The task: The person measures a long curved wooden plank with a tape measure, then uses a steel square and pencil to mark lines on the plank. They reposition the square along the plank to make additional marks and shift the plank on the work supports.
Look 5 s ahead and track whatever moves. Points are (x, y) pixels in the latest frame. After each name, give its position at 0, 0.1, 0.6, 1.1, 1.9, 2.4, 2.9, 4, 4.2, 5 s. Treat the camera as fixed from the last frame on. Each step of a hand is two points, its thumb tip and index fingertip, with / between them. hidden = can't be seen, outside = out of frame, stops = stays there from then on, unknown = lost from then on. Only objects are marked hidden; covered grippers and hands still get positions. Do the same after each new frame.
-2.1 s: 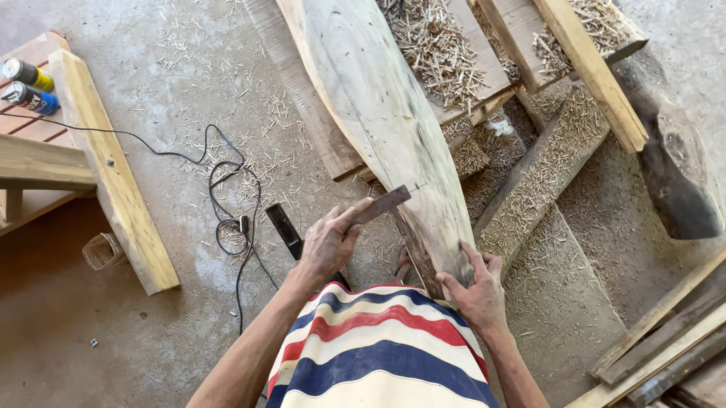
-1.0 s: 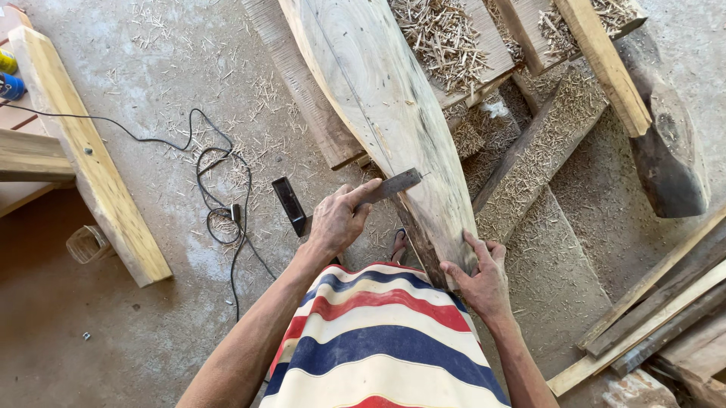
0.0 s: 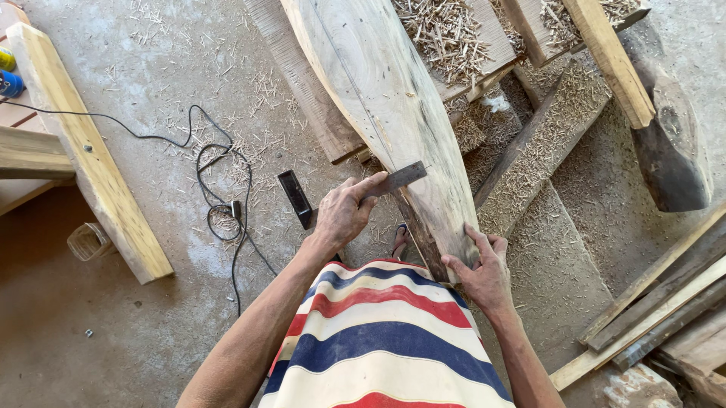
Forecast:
yellow pencil: hidden hidden (492, 257) hidden hidden hidden hidden hidden (522, 243) (471, 242)
long curved wooden plank: (378, 71) (378, 71) (393, 69) (389, 68) (387, 62) (385, 62) (385, 59) (379, 72) stops
right hand: (441, 261)/(466, 226) (441, 261)/(467, 225) (466, 241)/(481, 227) (454, 243)/(454, 247) (460, 239)/(454, 249) (465, 237)/(458, 246) (471, 236)/(460, 246) (486, 231)/(487, 238) (509, 237)/(507, 246) (471, 235)/(461, 240)

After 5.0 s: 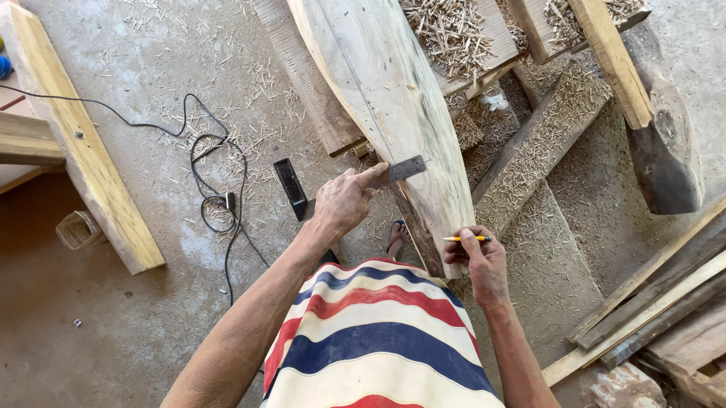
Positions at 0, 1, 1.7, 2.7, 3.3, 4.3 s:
yellow pencil: (466, 238) (467, 236) (465, 237) (443, 184) stops
right hand: (466, 231)/(456, 236) (468, 229)/(457, 234) (466, 231)/(456, 235) (440, 185)/(441, 174) (436, 182)/(437, 171) (435, 181)/(435, 173)

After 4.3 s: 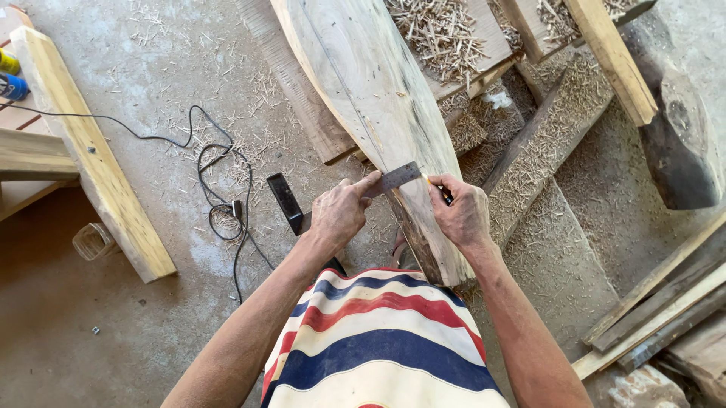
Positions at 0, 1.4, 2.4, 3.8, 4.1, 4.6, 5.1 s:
steel try square with black handle: (378, 186) (379, 180) (378, 186) (414, 278) (421, 274) stops
yellow pencil: (439, 188) (438, 176) (440, 187) (488, 267) (479, 254) stops
left hand: (367, 202)/(378, 173) (362, 195)/(378, 167) (367, 202)/(378, 172) (398, 295)/(410, 267) (409, 294)/(424, 263) (408, 287)/(429, 258) (410, 288)/(430, 258)
right hand: (430, 186)/(430, 178) (429, 174)/(430, 168) (429, 183)/(428, 178) (474, 275)/(472, 264) (464, 262)/(465, 260) stops

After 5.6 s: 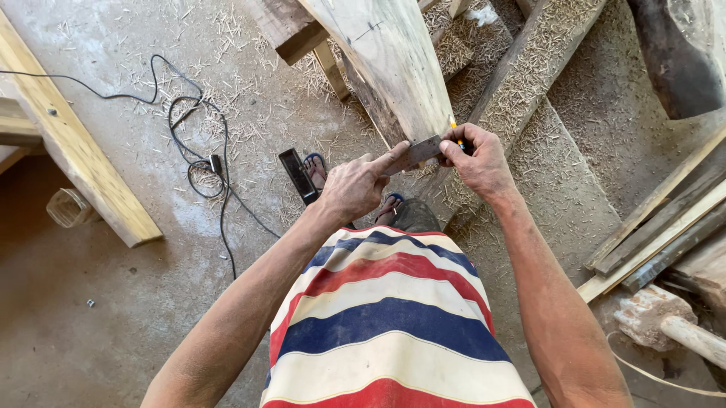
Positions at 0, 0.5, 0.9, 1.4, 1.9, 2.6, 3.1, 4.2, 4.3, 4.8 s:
steel try square with black handle: (400, 162) (400, 163) (399, 164) (401, 165) (400, 162) (399, 165) (399, 165) (403, 160) (381, 140) (400, 135)
yellow pencil: (456, 133) (456, 135) (455, 135) (455, 135) (459, 164) (457, 163) (454, 162) (460, 151) (487, 158) (462, 175)
left hand: (386, 182)/(403, 142) (385, 184)/(404, 143) (385, 185)/(405, 144) (385, 187)/(404, 146) (384, 183)/(402, 142) (380, 188)/(399, 147) (380, 187)/(398, 147) (387, 183)/(401, 145) (379, 165)/(375, 155) (386, 104)/(384, 126)
right hand: (443, 145)/(442, 143) (443, 147)/(442, 144) (443, 148)/(442, 145) (442, 148)/(441, 144) (459, 167)/(459, 160) (455, 167)/(454, 157) (452, 165)/(450, 159) (461, 163)/(454, 144) (484, 170)/(469, 158) (427, 182)/(425, 184)

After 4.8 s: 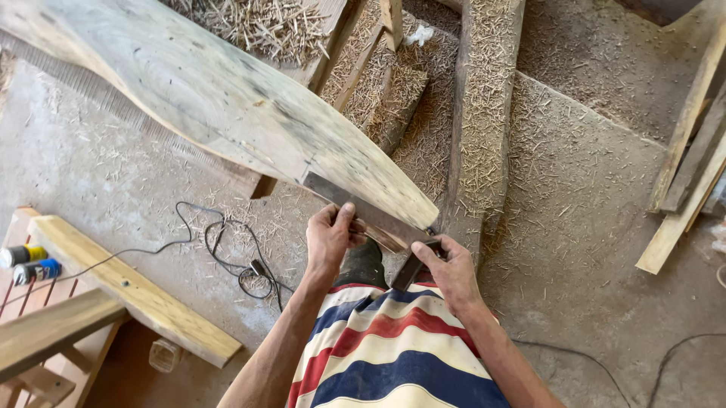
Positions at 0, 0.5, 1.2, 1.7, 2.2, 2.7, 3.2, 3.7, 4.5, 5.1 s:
yellow pencil: (445, 228) (434, 245) (433, 249) (433, 252) (427, 250) (429, 249) (431, 250) (433, 251) (433, 253) (436, 257)
left hand: (349, 202)/(357, 219) (330, 202)/(297, 166) (325, 201)/(305, 172) (327, 201)/(303, 171) (368, 218)/(313, 174) (373, 226)/(315, 179) stops

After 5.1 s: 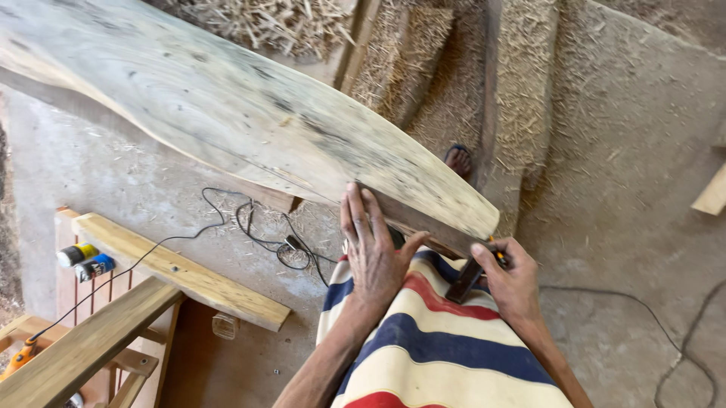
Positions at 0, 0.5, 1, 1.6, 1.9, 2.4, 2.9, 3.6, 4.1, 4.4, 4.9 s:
steel try square with black handle: (422, 222) (422, 224) (420, 220) (431, 217) (443, 223) (447, 223) (450, 227) (438, 221) (435, 219) (436, 219) (423, 217)
yellow pencil: (498, 255) (499, 251) (498, 249) (521, 231) (535, 220) (472, 220) (471, 221) (476, 232) (484, 238) (492, 242) (450, 220)
left hand: (428, 238)/(363, 191) (427, 235)/(362, 193) (438, 239)/(363, 191) (449, 227)/(361, 185) (448, 220)/(359, 178) (451, 217)/(362, 175) (447, 219)/(360, 176) (450, 226)/(357, 182) (449, 227)/(358, 182) (449, 228)/(358, 184) (449, 222)/(357, 181)
right hand: (479, 248)/(480, 251) (479, 249)/(482, 251) (478, 246)/(481, 249) (480, 237)/(483, 242) (525, 224)/(515, 217) (467, 228)/(470, 222) (473, 228)/(465, 222) (499, 250)/(485, 237) (495, 251)/(482, 238) (507, 254)/(493, 242) (447, 226)/(440, 216)

